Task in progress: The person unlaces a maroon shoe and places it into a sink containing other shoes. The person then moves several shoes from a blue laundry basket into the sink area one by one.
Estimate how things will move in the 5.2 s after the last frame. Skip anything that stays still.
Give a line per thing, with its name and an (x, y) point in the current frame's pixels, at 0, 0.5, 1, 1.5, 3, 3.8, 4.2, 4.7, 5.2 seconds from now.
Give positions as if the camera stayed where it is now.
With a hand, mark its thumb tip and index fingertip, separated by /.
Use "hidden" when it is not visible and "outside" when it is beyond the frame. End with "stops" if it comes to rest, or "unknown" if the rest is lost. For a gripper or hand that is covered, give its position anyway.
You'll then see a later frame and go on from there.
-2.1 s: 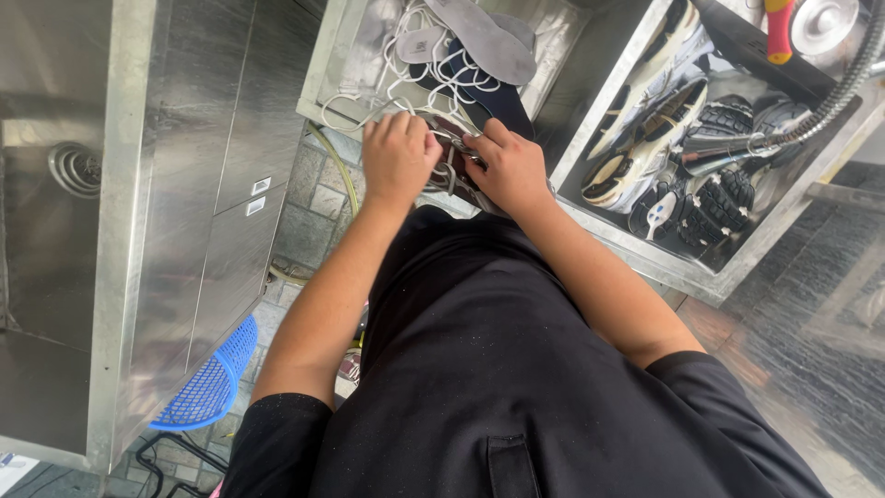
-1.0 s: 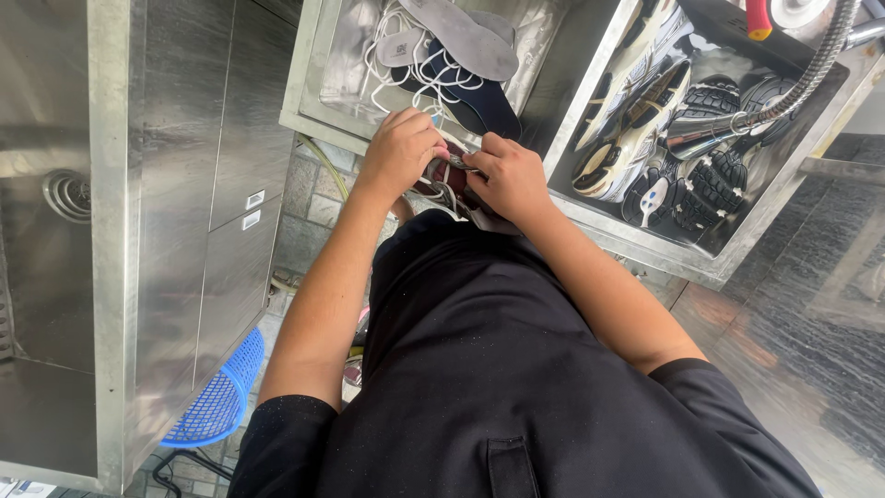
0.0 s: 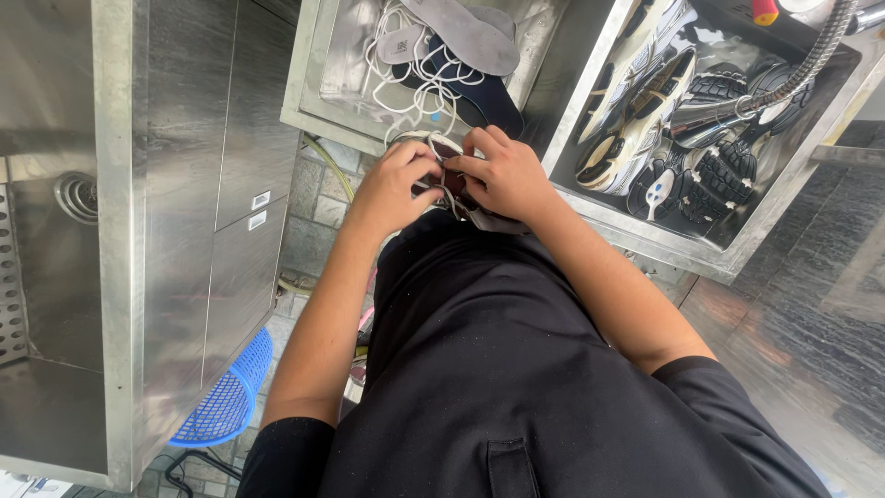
maroon and grey sneaker: (454, 180) (446, 186) (446, 181) (452, 182) (445, 174) (456, 150) (455, 145) (457, 144) (456, 160)
white shoelace: (442, 173) (445, 187) (447, 175) (445, 186) (429, 152) (282, 114) (420, 142) (418, 148) (422, 196)
left hand: (441, 196)/(435, 175) (445, 212)/(435, 185) (450, 200)/(434, 183) (436, 162)/(433, 150) (424, 162)/(410, 148) (191, 103)/(193, 114) (441, 160)/(424, 139) (431, 162)/(415, 154) (434, 178)/(421, 192)
right hand: (467, 179)/(449, 166) (448, 174)/(445, 173) (447, 174)/(444, 165) (461, 173)/(462, 155) (459, 167)/(461, 145) (477, 143)/(480, 135) (476, 138)/(477, 128) (478, 137)/(480, 128) (479, 145)/(474, 133)

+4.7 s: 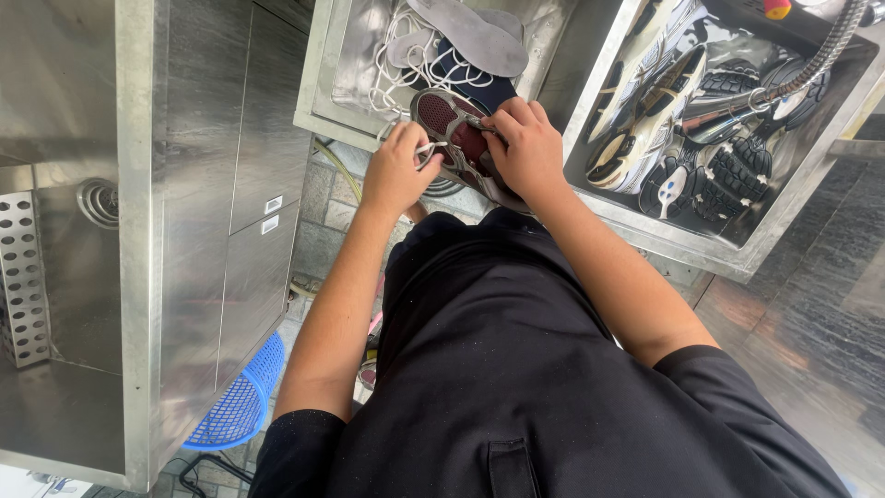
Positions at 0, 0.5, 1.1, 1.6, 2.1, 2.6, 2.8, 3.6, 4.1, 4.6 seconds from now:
maroon and grey sneaker: (466, 144) (465, 159) (557, 187) (653, 187) (663, 76) (658, 95) (656, 86) (643, 91) (629, 180) (620, 223)
white shoelace: (427, 151) (432, 197) (417, 111) (418, 78) (418, 78) (418, 78) (418, 78) hidden hidden hidden
left hand: (440, 162)/(425, 154) (443, 178)/(431, 192) (425, 111)/(410, 101) (653, 217)/(620, 176) (640, 152)/(613, 84) (627, 156)/(616, 91) (624, 155)/(606, 90) (603, 151)/(594, 142) (640, 217)/(648, 177) (537, 323)/(531, 310)
right hand: (487, 136)/(489, 127) (488, 144)/(483, 132) (580, 178)/(588, 163) (660, 178)/(659, 165) (690, 171)/(697, 167) (720, 239)/(739, 232) (721, 221)/(773, 201) (708, 136)/(794, 85) (700, 127)/(696, 119) (560, 236)/(553, 232)

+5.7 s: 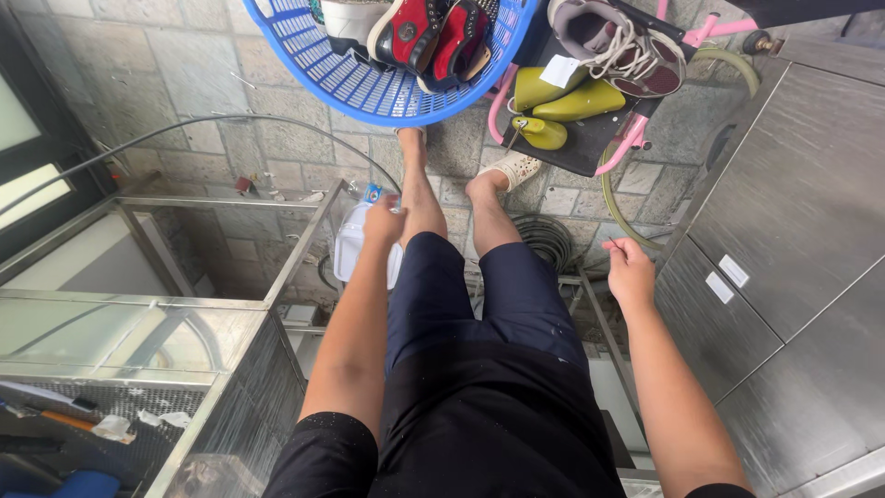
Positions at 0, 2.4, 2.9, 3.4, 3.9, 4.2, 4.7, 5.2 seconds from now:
beige striped sneaker with paper tag: hidden outside (239, 212) (551, 441) (604, 444) (599, 489) outside outside
beige striped sneaker: hidden hidden (592, 137) outside outside outside outside outside
left hand: (404, 211)/(393, 198) (256, 9)/outside (224, 220)/(220, 194) (538, 427)/(528, 398) (622, 441)/(626, 428) (608, 497)/(618, 480) outside outside

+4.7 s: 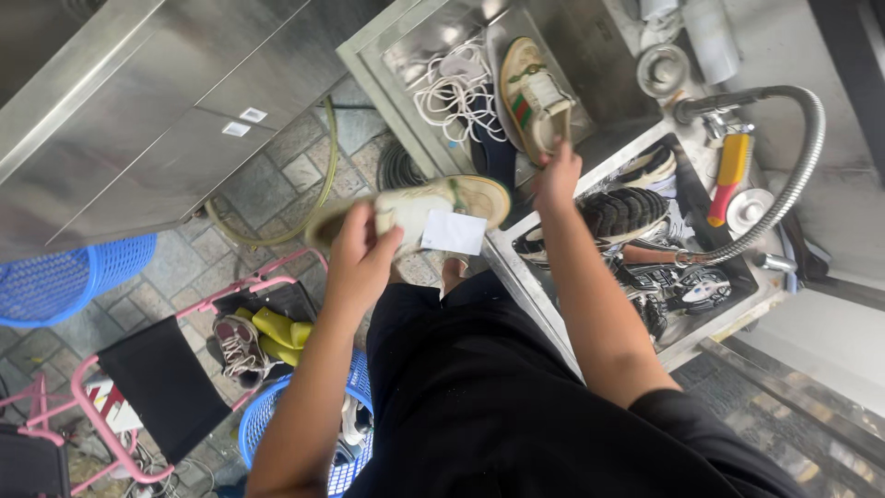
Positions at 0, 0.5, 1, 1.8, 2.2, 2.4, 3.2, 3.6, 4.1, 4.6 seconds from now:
beige striped sneaker with paper tag: (412, 219) (503, 105) (493, 120) (474, 164) hidden hidden hidden hidden hidden hidden
left hand: (400, 230)/(390, 211) (509, 103)/(504, 91) (496, 98)/(494, 91) (389, 412)/(392, 413) (405, 457)/(411, 450) (397, 471)/(406, 466) (388, 432)/(391, 430) (383, 437)/(385, 436) (363, 440)/(359, 441) unknown
right hand: (562, 143)/(556, 150) (558, 255)/(545, 248) (555, 254)/(541, 250) (438, 245)/(451, 256) (405, 331)/(405, 326) (361, 369)/(373, 370) (325, 387)/(334, 382) (346, 377)/(353, 372) (356, 370)/(362, 364) (358, 372)/(366, 367)

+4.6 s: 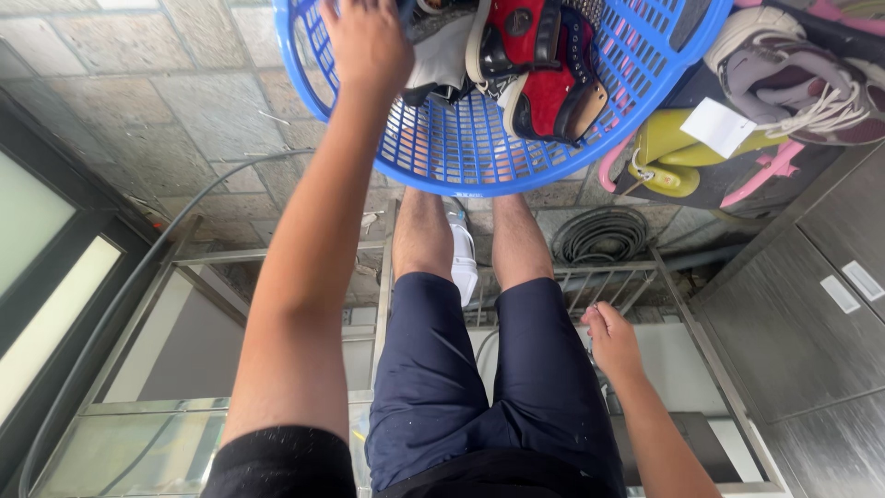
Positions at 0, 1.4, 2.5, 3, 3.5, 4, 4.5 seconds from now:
white platform shoe: (441, 61) (449, 46) (429, 46) stops
right hand: (590, 308)/(586, 317) (601, 300)/(597, 312) (605, 279)/(600, 291) (608, 280)/(605, 278) (606, 301)/(596, 307) (625, 300)/(615, 311) (611, 308)/(603, 319)

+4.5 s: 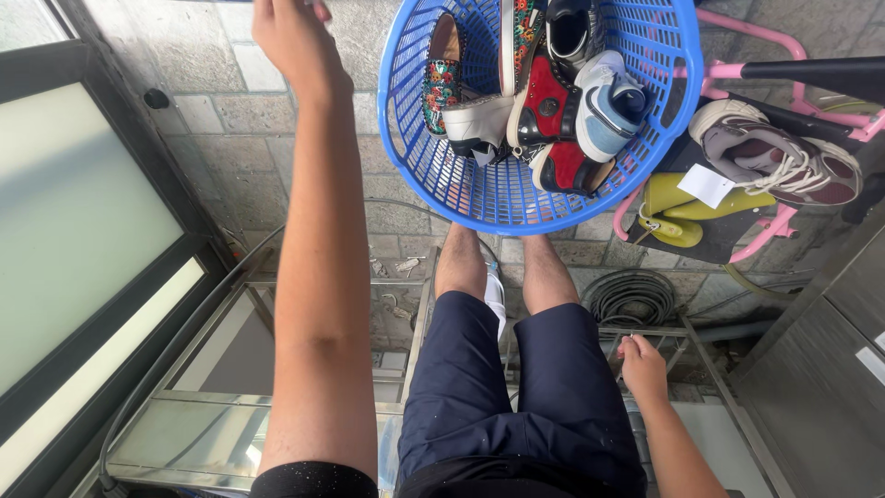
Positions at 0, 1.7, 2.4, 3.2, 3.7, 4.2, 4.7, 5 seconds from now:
light blue and white Nike sneaker: (608, 107) (608, 107) (608, 107) (608, 107) (608, 107) (608, 107) (604, 125) (602, 132)
grey sneaker with blue stripes: hidden (458, 83) (458, 110) (438, 82) hidden hidden hidden hidden
white platform shoe: (478, 125) (478, 125) (478, 125) (478, 125) (478, 125) (478, 125) (445, 117) (442, 121)
left hand: outside/(306, 3) (458, 24)/(452, 21) (444, 96)/(443, 97) (330, 144)/(323, 155) unknown
right hand: (627, 337)/(620, 349) (614, 342)/(611, 344) (620, 305)/(615, 315) (604, 319)/(597, 328) (603, 325)/(596, 330) (604, 190)/(617, 187) (597, 135)/(622, 112) (595, 149)/(616, 141)

